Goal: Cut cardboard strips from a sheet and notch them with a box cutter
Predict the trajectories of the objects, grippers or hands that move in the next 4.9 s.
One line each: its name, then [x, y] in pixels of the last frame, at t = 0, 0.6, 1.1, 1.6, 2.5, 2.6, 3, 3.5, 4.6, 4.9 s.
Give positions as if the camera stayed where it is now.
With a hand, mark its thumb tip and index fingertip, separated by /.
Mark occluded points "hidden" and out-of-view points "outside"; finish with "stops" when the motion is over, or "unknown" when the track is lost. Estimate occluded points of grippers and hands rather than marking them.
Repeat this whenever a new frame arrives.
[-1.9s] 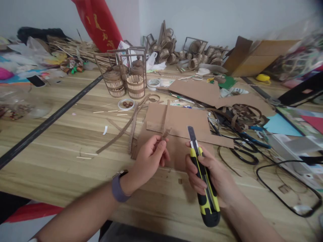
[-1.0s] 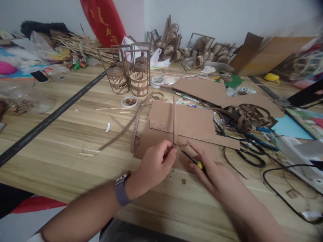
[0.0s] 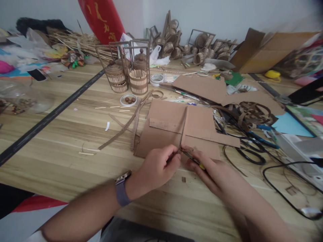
yellow and black box cutter: [199, 163] [193, 161] [190, 155] [208, 158] [212, 162] stops
narrow corrugated cardboard strip: [184, 129] [183, 129] [182, 130] [179, 126] [178, 134] stops
left hand: [179, 155]/[177, 163] [180, 156]/[177, 165] [187, 152]/[185, 162] [179, 146]/[177, 155] [180, 162]/[181, 171] [182, 162]/[182, 171] [187, 165]/[185, 173] [188, 165]/[187, 173] [180, 163]/[174, 171] [177, 161]/[169, 170]
right hand: [192, 162]/[178, 149] [192, 163]/[179, 150] [194, 162]/[180, 149] [196, 154]/[190, 144] [187, 162]/[187, 160] [189, 163]/[188, 162] [192, 161]/[192, 164] [193, 160]/[193, 163] [187, 161]/[182, 163] [187, 163]/[177, 163]

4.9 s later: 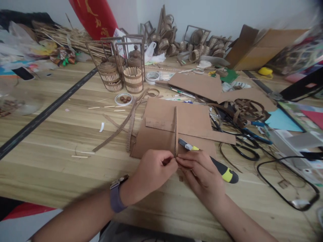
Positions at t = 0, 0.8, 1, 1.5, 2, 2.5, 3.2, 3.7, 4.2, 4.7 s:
narrow corrugated cardboard strip: [177, 133] [176, 135] [175, 133] [170, 134] [171, 135] [179, 130] [183, 132] [197, 127] [183, 132] [180, 137]
left hand: [173, 161]/[166, 170] [175, 163]/[172, 175] [179, 161]/[175, 170] [180, 161]/[177, 166] [177, 161]/[174, 165] [176, 163]/[174, 170] [182, 159]/[177, 172] [180, 160]/[177, 173] [182, 160]/[177, 174] [185, 164]/[177, 177]
right hand: [183, 163]/[174, 163] [182, 160]/[180, 164] [183, 159]/[182, 162] [181, 159]/[179, 160] [179, 159]/[177, 162] [181, 157]/[181, 166] [185, 160]/[181, 161] [188, 158]/[185, 160] [184, 162]/[181, 159] [190, 161]/[186, 161]

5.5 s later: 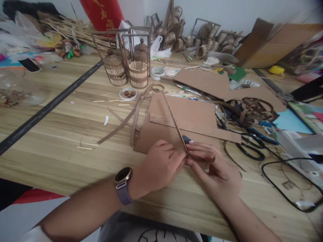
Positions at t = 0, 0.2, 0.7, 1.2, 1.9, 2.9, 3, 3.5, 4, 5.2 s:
narrow corrugated cardboard strip: [176, 126] [174, 126] [182, 127] [217, 124] [189, 130] [202, 127] [196, 131] [190, 128] [194, 130] [180, 133]
left hand: [187, 156]/[179, 164] [185, 155]/[177, 164] [186, 159]/[180, 166] [187, 158]/[182, 167] [188, 160]/[184, 173] [181, 158]/[182, 169] [181, 159]/[183, 171] [185, 155]/[181, 167] [188, 159]/[186, 171] [185, 157]/[183, 165]
right hand: [188, 159]/[188, 155] [187, 157]/[185, 156] [192, 156]/[189, 158] [189, 159]/[188, 159] [192, 158]/[187, 159] [190, 158]/[187, 159] [194, 155]/[190, 157] [186, 158]/[186, 157] [194, 156]/[191, 156] [186, 160]/[187, 155]

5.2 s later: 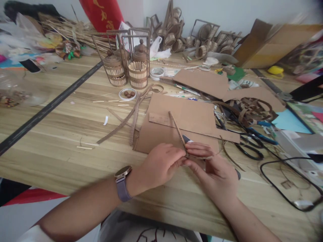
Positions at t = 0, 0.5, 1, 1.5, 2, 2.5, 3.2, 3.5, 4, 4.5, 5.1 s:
narrow corrugated cardboard strip: [179, 133] [180, 135] [171, 131] [158, 129] [171, 126] [167, 119] [164, 113] [164, 110] [165, 108] [170, 107] [165, 117]
left hand: [183, 156]/[181, 164] [188, 161]/[181, 170] [151, 116]/[154, 143] [188, 146]/[187, 149] [186, 144]/[188, 139] [183, 143]/[185, 138] [181, 146]/[183, 143] [181, 147]/[183, 142] [181, 145]/[182, 139] [182, 146]/[184, 141] [180, 142]/[181, 137]
right hand: [184, 159]/[186, 155] [190, 159]/[189, 162] [203, 147]/[194, 135] [183, 156]/[185, 150] [184, 162]/[184, 157] [187, 158]/[182, 158] [182, 156]/[181, 157] [183, 156]/[180, 158] [182, 157]/[180, 159] [182, 158]/[179, 163] [186, 157]/[180, 159]

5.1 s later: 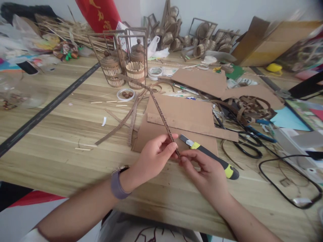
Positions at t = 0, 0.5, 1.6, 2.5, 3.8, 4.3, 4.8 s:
narrow corrugated cardboard strip: [162, 117] [169, 121] [207, 131] [192, 133] [186, 129] [188, 128] [190, 130]
left hand: [178, 142]/[179, 137] [182, 146]/[185, 142] [176, 153]/[177, 160] [184, 161]/[184, 169] [178, 158]/[172, 167] [183, 155]/[176, 166] [180, 158]/[172, 168]
right hand: [183, 156]/[178, 158] [187, 156]/[186, 163] [183, 156]/[182, 156] [192, 160]/[191, 165] [185, 156]/[183, 161] [185, 157]/[183, 158] [188, 156]/[186, 159]

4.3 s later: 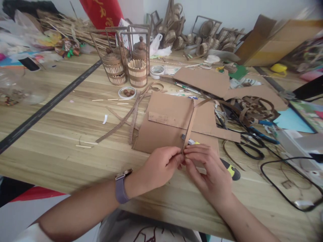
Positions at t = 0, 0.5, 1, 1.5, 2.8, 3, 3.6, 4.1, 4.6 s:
narrow corrugated cardboard strip: [190, 128] [192, 129] [198, 124] [195, 130] [193, 130] [188, 127] [189, 132] [183, 133] [185, 132]
left hand: [184, 155]/[177, 165] [181, 157]/[173, 167] [186, 152]/[182, 164] [185, 157]/[183, 170] [188, 155]/[185, 167] [185, 152]/[183, 161] [187, 156]/[182, 168] [185, 157]/[182, 168] [190, 162]/[182, 169]
right hand: [187, 157]/[185, 158] [190, 156]/[187, 159] [186, 156]/[186, 157] [193, 154]/[191, 157] [193, 155]/[193, 157] [189, 154]/[190, 155] [189, 157]/[188, 150] [190, 157]/[189, 155] [191, 157]/[191, 158]

